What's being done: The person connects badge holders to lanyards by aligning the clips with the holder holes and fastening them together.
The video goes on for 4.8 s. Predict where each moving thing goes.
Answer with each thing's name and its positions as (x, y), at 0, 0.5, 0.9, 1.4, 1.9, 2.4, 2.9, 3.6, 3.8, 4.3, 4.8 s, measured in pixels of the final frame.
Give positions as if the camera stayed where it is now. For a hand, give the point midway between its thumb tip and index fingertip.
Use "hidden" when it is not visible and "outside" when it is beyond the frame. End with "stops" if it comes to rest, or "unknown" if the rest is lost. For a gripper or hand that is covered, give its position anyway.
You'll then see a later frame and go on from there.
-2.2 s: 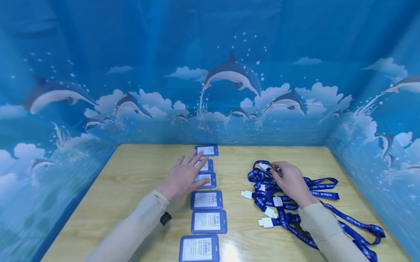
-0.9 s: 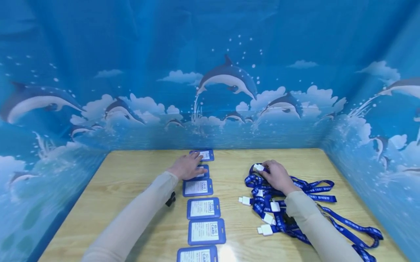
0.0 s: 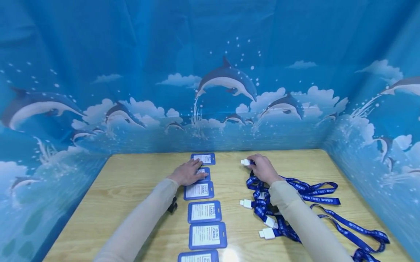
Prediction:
blue badge holder: (203, 159) (208, 162) (208, 163) (208, 164) stops
blue lanyard with white clip: (253, 167) (251, 169) (245, 168) (239, 166) (236, 165) (233, 163) (229, 162) (244, 170) stops
right hand: (247, 163) (241, 164) (236, 164) (231, 165) (229, 164) (228, 163) (227, 164) (257, 150) (260, 170) (260, 195) (260, 194)

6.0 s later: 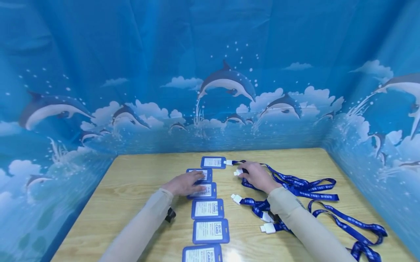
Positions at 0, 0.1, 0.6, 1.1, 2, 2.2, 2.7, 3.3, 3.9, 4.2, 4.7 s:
blue badge holder: (201, 175) (201, 175) (202, 174) (205, 175) (211, 175) stops
blue lanyard with white clip: (245, 173) (244, 174) (242, 174) (240, 173) (236, 173) (235, 173) (234, 172) (232, 173) (236, 171) (240, 171) (240, 171)
left hand: (205, 182) (205, 182) (207, 183) (210, 184) (217, 183) (219, 183) (219, 184) (220, 184) (221, 183) (221, 180) (218, 179)
right hand: (237, 173) (237, 173) (236, 175) (234, 175) (230, 174) (230, 174) (229, 175) (227, 176) (233, 167) (246, 157) (237, 186)

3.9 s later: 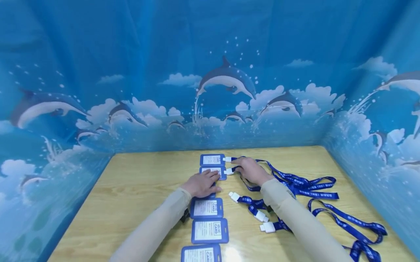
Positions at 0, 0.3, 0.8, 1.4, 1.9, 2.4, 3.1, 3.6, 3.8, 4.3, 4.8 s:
blue badge holder: (210, 194) (210, 194) (210, 194) (209, 194) (212, 194) (214, 193) (215, 192) (215, 192) (215, 191) stops
blue lanyard with white clip: (245, 199) (245, 199) (245, 199) (246, 188) (247, 183) (244, 183) (242, 184) (239, 185) stops
left hand: (221, 181) (220, 179) (217, 178) (212, 193) (212, 197) (215, 197) unknown
right hand: (233, 165) (246, 156) (237, 185) (238, 193) (240, 187) (237, 186) (234, 187) (231, 188) stops

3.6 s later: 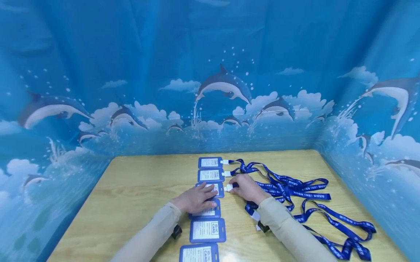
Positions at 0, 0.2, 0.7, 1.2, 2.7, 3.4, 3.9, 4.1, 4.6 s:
blue lanyard with white clip: (251, 210) (251, 210) (251, 210) (251, 210) (251, 210) (255, 211) (256, 203) (256, 201) (250, 203)
right hand: (229, 189) (228, 189) (228, 189) (227, 188) (266, 196) (252, 217) (250, 210) (251, 208) (245, 209)

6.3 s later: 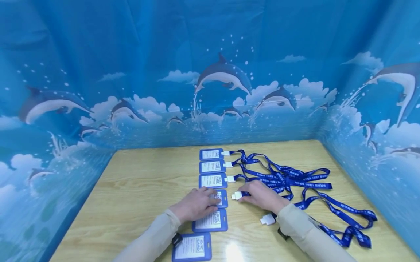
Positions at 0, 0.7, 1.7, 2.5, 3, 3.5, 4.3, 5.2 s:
blue badge holder: (211, 221) (211, 221) (211, 221) (216, 220) (217, 219) (217, 219) (221, 216) (222, 215)
blue lanyard with white clip: (272, 195) (272, 195) (272, 195) (273, 190) (267, 187) (262, 199) (248, 211) (244, 213)
left hand: (219, 206) (223, 206) (224, 202) (220, 221) (218, 222) (215, 228) (221, 227) (222, 230)
right hand: (236, 199) (232, 198) (258, 177) (270, 190) (263, 186) (253, 198) (241, 214) (238, 216)

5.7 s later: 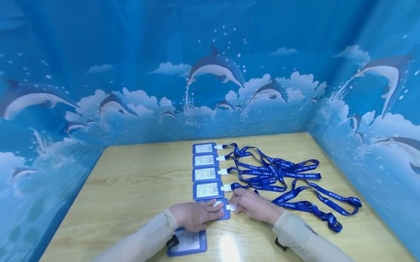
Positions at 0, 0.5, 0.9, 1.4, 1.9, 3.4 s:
blue badge holder: (187, 242) (187, 242) (187, 242) (190, 246) (196, 239) hidden
blue lanyard with white clip: (235, 207) (240, 204) (247, 204) stops
blue lanyard with white clip: (304, 206) (304, 206) (268, 207) (267, 208) (262, 210) (254, 224)
right hand: (231, 209) (235, 203) (259, 212) (258, 213) (251, 212) (243, 228)

